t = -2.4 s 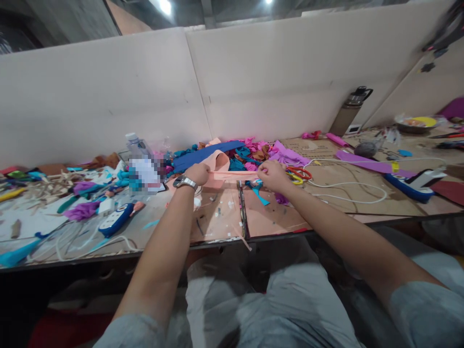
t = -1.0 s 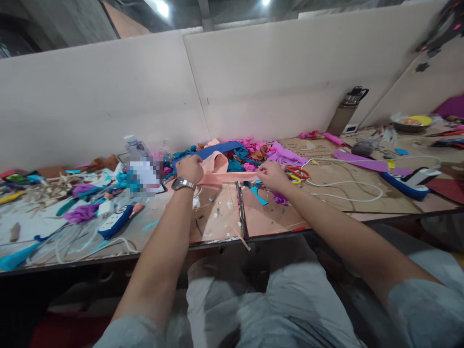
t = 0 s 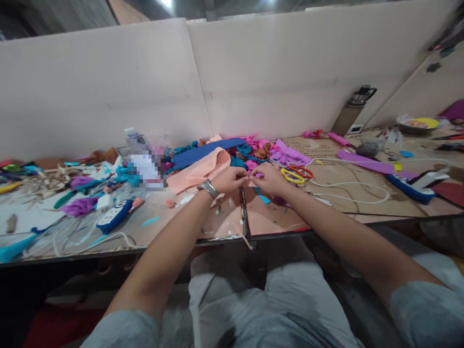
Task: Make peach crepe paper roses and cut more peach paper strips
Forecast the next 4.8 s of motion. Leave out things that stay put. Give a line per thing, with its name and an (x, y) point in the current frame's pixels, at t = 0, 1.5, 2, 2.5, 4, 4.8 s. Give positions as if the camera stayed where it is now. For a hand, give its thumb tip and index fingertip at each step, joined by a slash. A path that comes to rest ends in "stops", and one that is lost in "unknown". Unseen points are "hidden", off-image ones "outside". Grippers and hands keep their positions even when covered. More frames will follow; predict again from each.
narrow peach crepe paper strip: (243, 181) (235, 187) (234, 187) (236, 186) (235, 187) (227, 193)

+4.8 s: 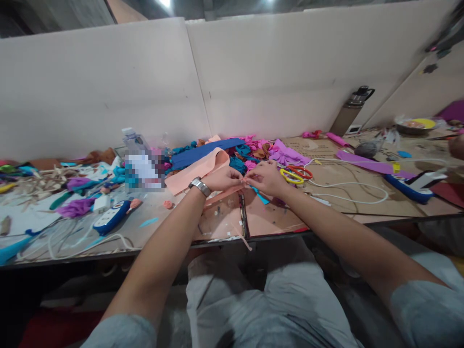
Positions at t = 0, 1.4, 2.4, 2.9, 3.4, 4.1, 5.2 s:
narrow peach crepe paper strip: (226, 193) (244, 180) (239, 185) (222, 198) (222, 195) (245, 178) (246, 178)

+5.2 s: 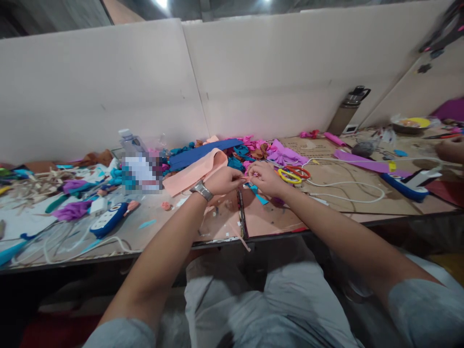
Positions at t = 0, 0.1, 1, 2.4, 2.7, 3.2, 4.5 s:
narrow peach crepe paper strip: (244, 179) (244, 181) (221, 197) (245, 177) (244, 178) (243, 179) (222, 196)

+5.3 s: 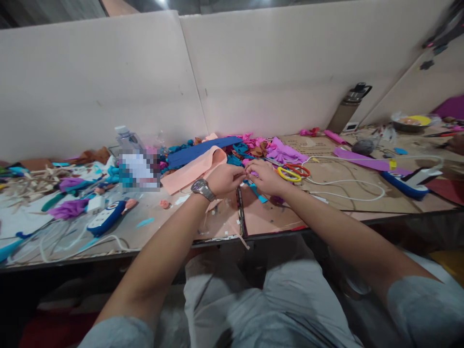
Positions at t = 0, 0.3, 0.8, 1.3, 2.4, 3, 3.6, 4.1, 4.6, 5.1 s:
narrow peach crepe paper strip: (243, 175) (244, 173) (244, 176) (226, 190) (224, 189) (227, 188) (244, 175) (246, 171) (242, 178) (226, 192)

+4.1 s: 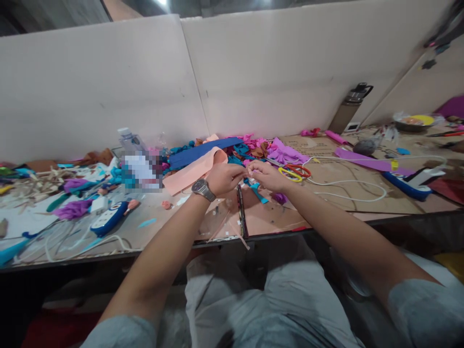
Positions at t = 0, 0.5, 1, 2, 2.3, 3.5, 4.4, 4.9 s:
narrow peach crepe paper strip: (246, 172) (243, 179) (227, 193) (226, 191) (244, 176) (229, 190) (227, 189) (244, 174)
left hand: (246, 175)/(246, 177) (249, 179)/(244, 184) (250, 182)/(244, 186) (246, 176)/(242, 182) (246, 177)/(242, 183) (249, 179)/(244, 185) (247, 176)/(244, 183) (246, 175)/(243, 181)

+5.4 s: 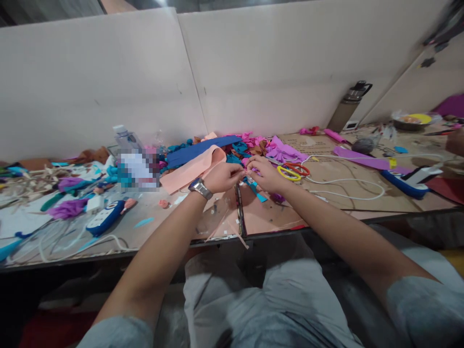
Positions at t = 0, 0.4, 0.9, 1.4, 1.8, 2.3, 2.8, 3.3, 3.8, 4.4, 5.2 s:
narrow peach crepe paper strip: (244, 172) (241, 178) (233, 187) (229, 184) (230, 187) (244, 172) (243, 173) (236, 184) (237, 182) (231, 181) (243, 174)

